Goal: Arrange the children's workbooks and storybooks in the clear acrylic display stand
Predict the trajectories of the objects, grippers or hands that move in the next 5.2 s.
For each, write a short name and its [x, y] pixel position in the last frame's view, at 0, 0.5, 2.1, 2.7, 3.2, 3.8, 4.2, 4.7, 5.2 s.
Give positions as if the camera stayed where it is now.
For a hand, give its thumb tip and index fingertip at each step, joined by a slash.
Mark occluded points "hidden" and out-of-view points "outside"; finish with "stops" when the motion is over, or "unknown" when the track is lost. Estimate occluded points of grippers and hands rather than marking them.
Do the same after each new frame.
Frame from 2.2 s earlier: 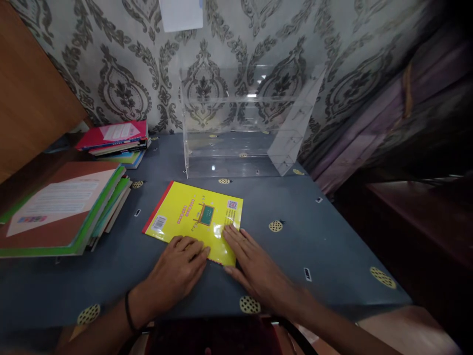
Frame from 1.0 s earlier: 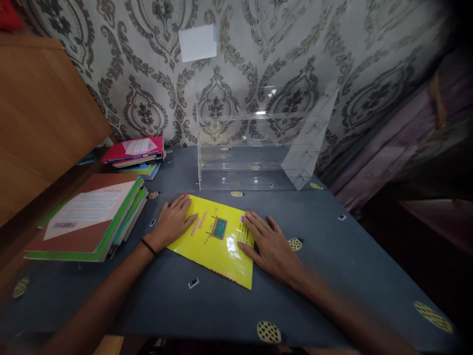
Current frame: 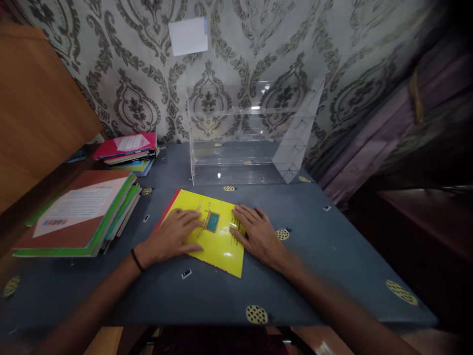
yellow math workbook: [203, 227] [205, 222] [212, 190] [222, 168] [211, 180] [211, 180] [212, 181] [212, 181] [215, 173]
left hand: [202, 246]/[203, 223] [200, 252]/[204, 241] [181, 188]/[187, 179] [192, 171]/[194, 167] [188, 176]/[187, 173] [186, 184]/[187, 181] [186, 184]/[187, 182] [186, 184]/[187, 181] [194, 174]/[193, 172]
right hand: [233, 227]/[230, 212] [233, 225]/[229, 213] [235, 197]/[225, 198] [249, 174]/[234, 176] [232, 186]/[228, 187] [234, 193]/[229, 191] [235, 192]/[229, 190] [236, 191]/[229, 189] [241, 180]/[234, 183]

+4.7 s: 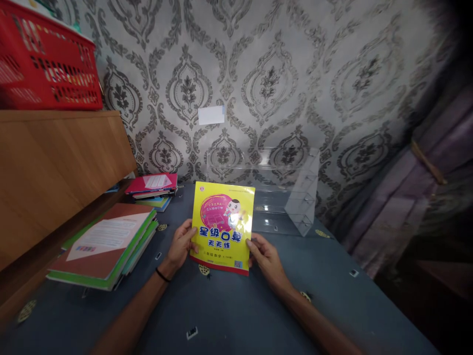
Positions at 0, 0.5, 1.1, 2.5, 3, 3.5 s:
yellow math workbook: [222, 227] [225, 220] [243, 130] [232, 131] stops
left hand: [200, 227]/[200, 223] [208, 219]/[206, 215] [220, 138]/[221, 133] [215, 135]/[218, 132] unknown
right hand: [245, 240]/[239, 236] [250, 230]/[243, 231] [274, 139]/[275, 142] [261, 138]/[259, 141] stops

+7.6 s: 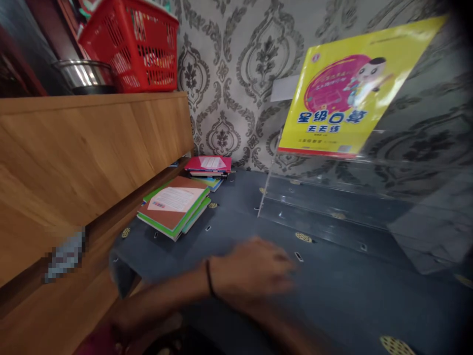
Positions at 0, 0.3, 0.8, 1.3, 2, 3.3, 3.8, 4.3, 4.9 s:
brown-bordered hidden-picture book: [174, 199] [173, 199] [171, 201] [185, 221] [277, 282] [284, 283] [280, 276] [280, 266] [298, 279]
left hand: [298, 295]/[292, 280] [188, 206]/[183, 195] [181, 210]/[179, 207] [198, 228]/[208, 219] [270, 282]/[277, 261] [264, 276]/[266, 259] [276, 313]/[285, 304] [282, 291]/[277, 294] [267, 226]/[263, 242]
right hand: [199, 267]/[194, 279] [222, 269]/[213, 274] [222, 271]/[213, 275] [231, 238]/[212, 243] [288, 265]/[285, 254] [315, 328]/[325, 285] [317, 354]/[313, 301] [318, 315]/[305, 304] [344, 262]/[315, 255]

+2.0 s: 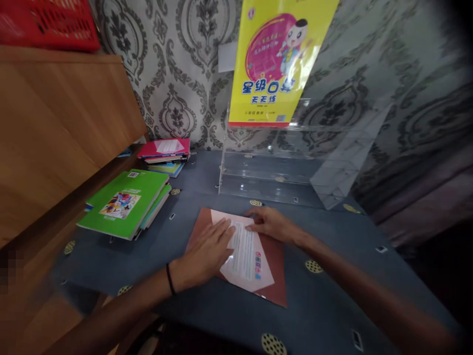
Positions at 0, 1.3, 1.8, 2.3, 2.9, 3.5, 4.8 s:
brown-bordered hidden-picture book: [236, 248] [241, 247] [238, 242] [237, 234] [247, 245] [244, 253] [245, 253]
left hand: [231, 250]/[235, 230] [227, 246]/[228, 231] [237, 274]/[244, 264] [240, 255]/[237, 258] [219, 202]/[219, 218] [216, 221]/[226, 217] [224, 224]/[227, 214]
right hand: [245, 230]/[243, 221] [266, 274]/[271, 238] [268, 293]/[264, 254] [267, 265]/[259, 258] [281, 218]/[262, 217] [240, 245]/[232, 236] [251, 218]/[248, 206]

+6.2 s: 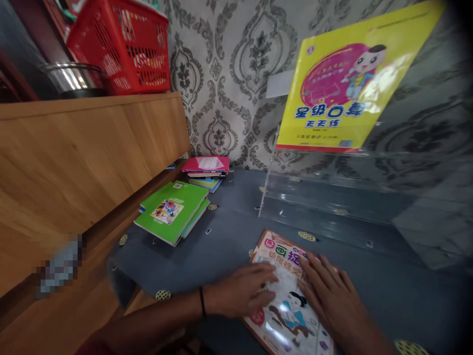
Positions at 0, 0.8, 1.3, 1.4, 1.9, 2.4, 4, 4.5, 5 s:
brown-bordered hidden-picture book: [290, 294] [284, 293] [296, 274] [297, 267] [320, 245] [318, 251] [389, 28] [351, 72] [340, 94]
left hand: [277, 300]/[286, 285] [266, 255]/[266, 243] [280, 240]/[274, 240] [279, 233]/[271, 235] [271, 210]/[267, 208] [271, 223]/[267, 223] [327, 34]/[321, 57] [307, 70]/[300, 88] [299, 91]/[294, 105]
right hand: [299, 281]/[294, 260] [284, 294]/[278, 268] [310, 284]/[314, 256] [320, 279]/[305, 257] [379, 259]/[349, 252] [380, 273]/[356, 276] [455, 29]/[451, 31] [398, 69]/[390, 74] [390, 89]/[392, 96]

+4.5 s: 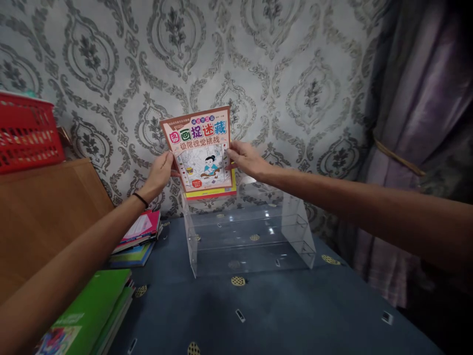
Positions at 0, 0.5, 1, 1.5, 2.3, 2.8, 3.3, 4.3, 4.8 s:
brown-bordered hidden-picture book: [202, 153] [204, 164] [204, 163] [204, 164] stops
left hand: [176, 151]/[178, 161] [180, 162]/[181, 172] [178, 162]/[180, 171] [177, 165]/[179, 172] [179, 170]/[181, 172] [179, 170]/[181, 171] [176, 178]/[176, 177] [213, 310]/[230, 307] unknown
right hand: [224, 151]/[222, 153] [228, 160]/[229, 164] [230, 160]/[230, 159] [229, 165]/[230, 165] [231, 169]/[229, 171] [230, 167]/[226, 169] [248, 215]/[248, 223] [308, 197]/[300, 194] [303, 186]/[289, 175]

